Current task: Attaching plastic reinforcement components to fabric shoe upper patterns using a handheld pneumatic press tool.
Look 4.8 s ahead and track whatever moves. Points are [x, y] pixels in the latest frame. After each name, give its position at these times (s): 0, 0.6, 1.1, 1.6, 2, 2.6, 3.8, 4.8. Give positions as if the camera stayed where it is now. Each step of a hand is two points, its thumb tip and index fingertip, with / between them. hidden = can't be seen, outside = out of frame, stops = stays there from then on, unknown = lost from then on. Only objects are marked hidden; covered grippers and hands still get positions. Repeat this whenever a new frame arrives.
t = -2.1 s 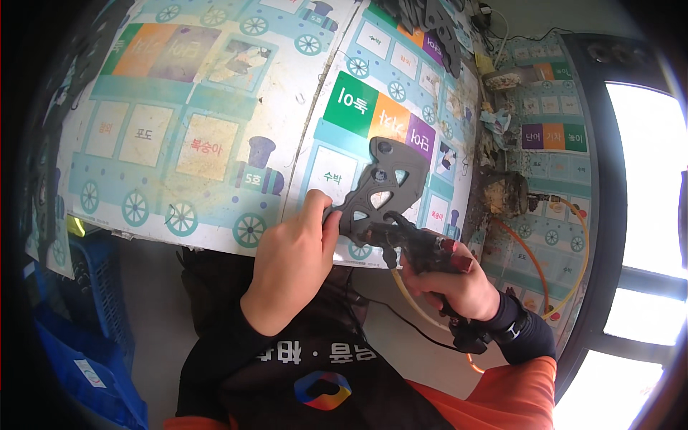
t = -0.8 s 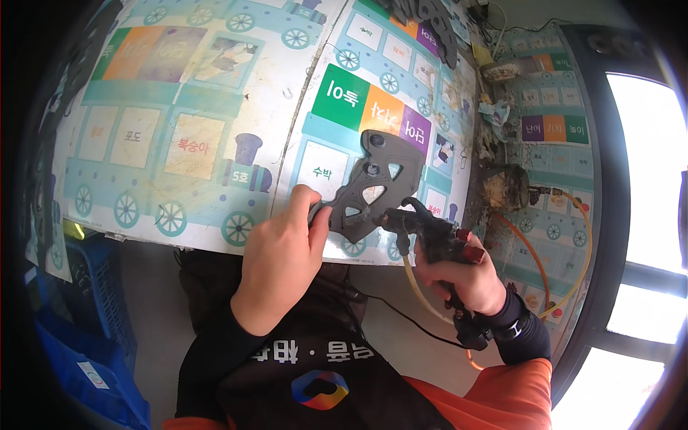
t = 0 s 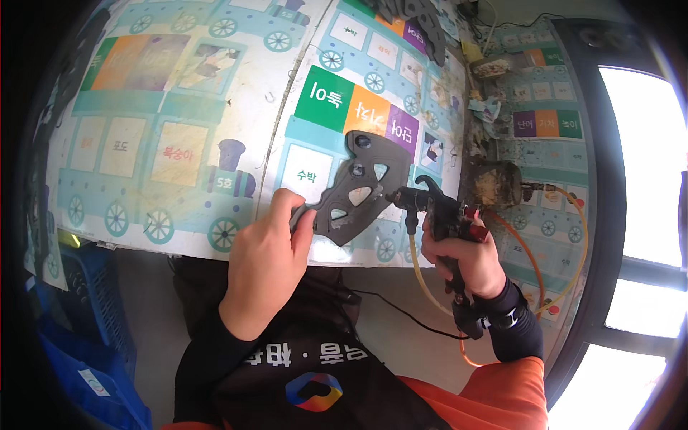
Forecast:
black pneumatic spray gun: [447, 215] [453, 195] [447, 187] [439, 187] [438, 201] [439, 209] [422, 231] [406, 238]
right hand: [431, 243]/[429, 232] [439, 220]/[437, 209] [434, 213]/[431, 203] [425, 216]/[422, 206] [425, 228]/[420, 218] [425, 238]/[422, 225] [409, 266]/[401, 247] [396, 279]/[388, 257]

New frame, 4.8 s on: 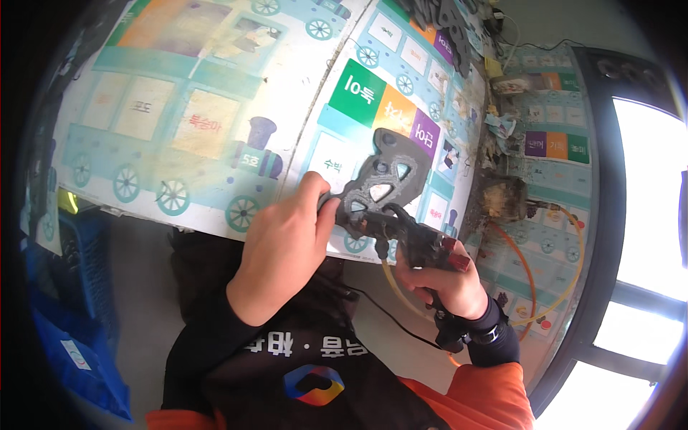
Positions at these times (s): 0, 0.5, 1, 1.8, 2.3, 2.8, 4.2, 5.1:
gray shoe upper piece with cutouts: [385, 183] [427, 120] hidden hidden hidden hidden hidden hidden
black pneumatic spray gun: [424, 243] [455, 186] [455, 192] stops
left hand: [335, 204]/[325, 195] [350, 132]/[342, 129] outside unknown
right hand: [408, 281]/[403, 259] [447, 214]/[471, 187] [422, 223]/[442, 209] [422, 231]/[435, 222] [423, 228]/[435, 222] [422, 225]/[430, 218] [422, 228]/[431, 220] [419, 231]/[430, 221]

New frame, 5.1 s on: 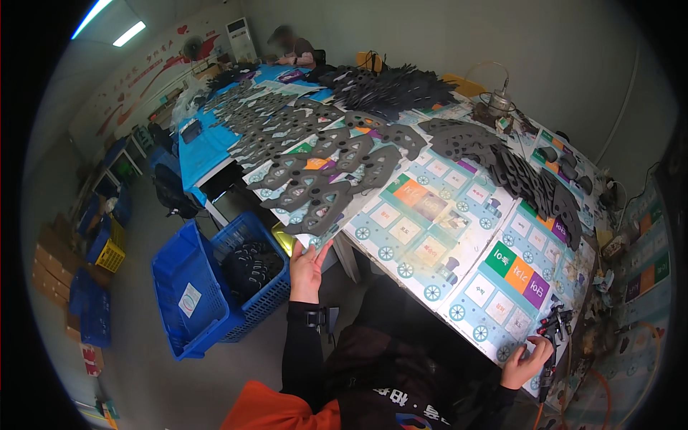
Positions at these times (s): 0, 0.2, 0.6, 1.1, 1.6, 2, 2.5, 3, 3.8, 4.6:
gray shoe upper piece with cutouts: [403, 138] [403, 138] [403, 122] [417, 50] [450, 60] [445, 72] [451, 76] hidden hidden hidden
printed poster board holding gray pieces: [331, 172] [332, 173] [328, 166] [359, 76] [409, 64] [408, 73] [412, 79] [436, 83] stops
gray shoe upper piece with cutouts: hidden hidden hidden hidden hidden hidden hidden hidden [566, 218] [560, 277]
left hand: [314, 247]/[310, 232] [315, 248]/[311, 234] [311, 245]/[306, 232] [338, 129]/[332, 118] [390, 92]/[385, 81] [398, 101]/[392, 91] [401, 102]/[401, 104] [522, 139]/[513, 125] [557, 219]/[553, 194] [584, 254]/[589, 244]
right hand: [524, 352]/[532, 343] [524, 351]/[531, 343] [523, 352]/[531, 343] [522, 352]/[530, 344] [522, 351]/[531, 348] [518, 354]/[526, 348] [516, 355]/[525, 350] [511, 354]/[523, 344] [511, 351]/[521, 340] [571, 299]/[574, 293]

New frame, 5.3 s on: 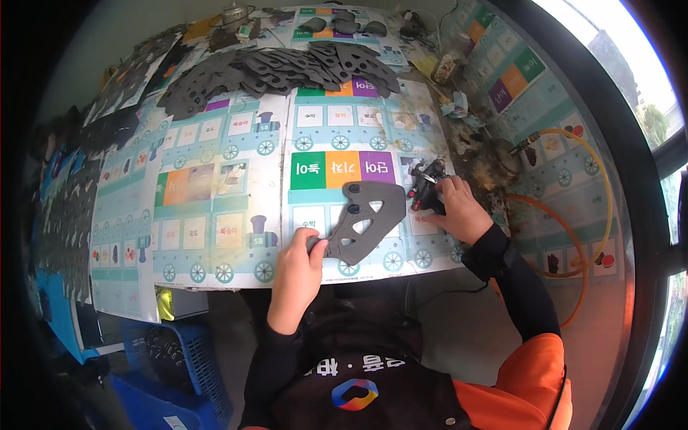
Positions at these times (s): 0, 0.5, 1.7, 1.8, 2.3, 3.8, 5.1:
black pneumatic spray gun: [428, 187] [445, 212] [402, 257] [403, 259] [412, 252] [432, 206] [409, 200]
gray shoe upper piece with cutouts: [367, 219] [361, 216] [352, 218] [352, 218] [353, 218] [357, 219] [351, 219]
left hand: [322, 240]/[315, 239] [329, 253]/[321, 244] stops
right hand: [432, 214]/[442, 182] [452, 246]/[423, 220] [393, 285]/[390, 257] [395, 286]/[393, 258] [402, 278]/[399, 251] [421, 229]/[420, 225] [401, 223]/[399, 222]

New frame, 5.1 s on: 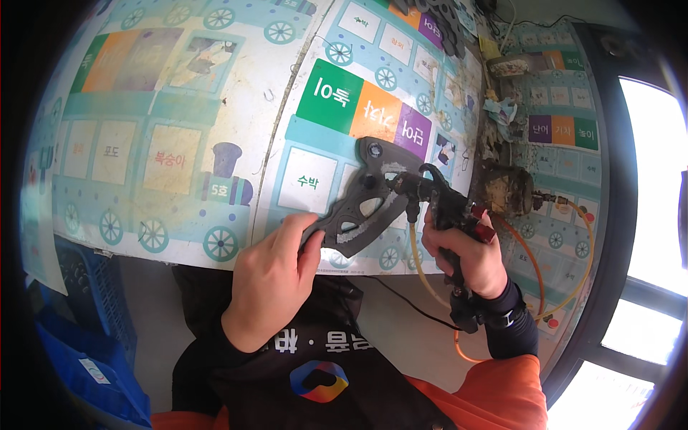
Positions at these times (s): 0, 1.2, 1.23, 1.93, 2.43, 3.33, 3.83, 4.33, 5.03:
black pneumatic spray gun: [449, 205] [444, 229] [444, 229] [432, 249] [430, 253] [416, 236] [441, 187] [448, 204] [448, 204]
gray shoe upper piece with cutouts: [372, 198] [374, 197] [374, 197] [374, 196] [373, 194] [358, 189] [365, 186] hidden hidden
left hand: [318, 237]/[312, 220] [318, 236]/[314, 220] [318, 236]/[314, 220] [318, 237]/[314, 220] [317, 237]/[313, 219] [298, 223]/[291, 209] [303, 235]/[301, 219] unknown
right hand: [434, 233]/[430, 227] [428, 258]/[423, 242] [427, 258]/[421, 242] [413, 280]/[407, 245] [414, 284]/[411, 241] [407, 262]/[408, 239] [421, 200]/[449, 186] [408, 235]/[428, 217] [407, 225]/[424, 215]

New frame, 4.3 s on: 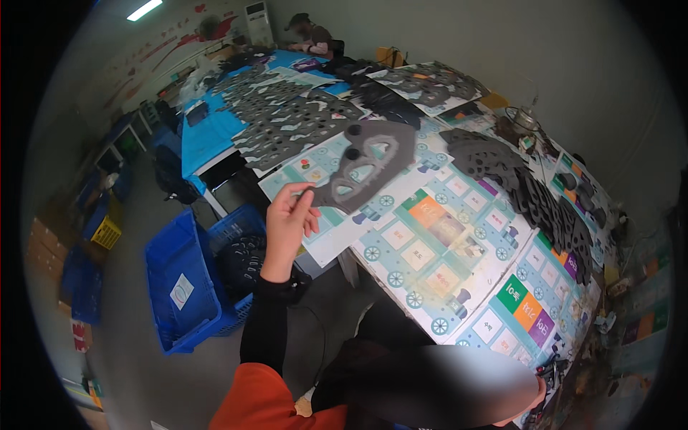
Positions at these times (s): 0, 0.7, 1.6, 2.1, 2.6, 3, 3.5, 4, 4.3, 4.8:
black pneumatic spray gun: [552, 373] [552, 373] [552, 373] [552, 373] [552, 373] [552, 373] [548, 370] [565, 380] [551, 379] [519, 386]
gray shoe upper piece with cutouts: [367, 163] [293, 179] [312, 175] [312, 175] [312, 175] [312, 175] [312, 175] [312, 175] [312, 175] hidden
gray shoe upper piece with cutouts: hidden hidden [598, 242] [577, 248] [603, 271] [556, 370] [507, 344] [515, 348] stops
left hand: [313, 195]/[316, 189] [267, 189]/[268, 189] [574, 230]/[574, 211] [560, 247]/[576, 232] [605, 232]/[612, 235] [538, 340]/[553, 329] [476, 353]/[476, 341] [482, 354]/[480, 345] stops
right hand: [518, 383]/[534, 378] [521, 372]/[532, 375] [515, 388]/[531, 379] [514, 378]/[525, 376] [522, 377]/[534, 371] [555, 365]/[555, 348] [536, 388]/[561, 369] [554, 396]/[570, 375] [541, 407]/[538, 381] [510, 408]/[507, 391]

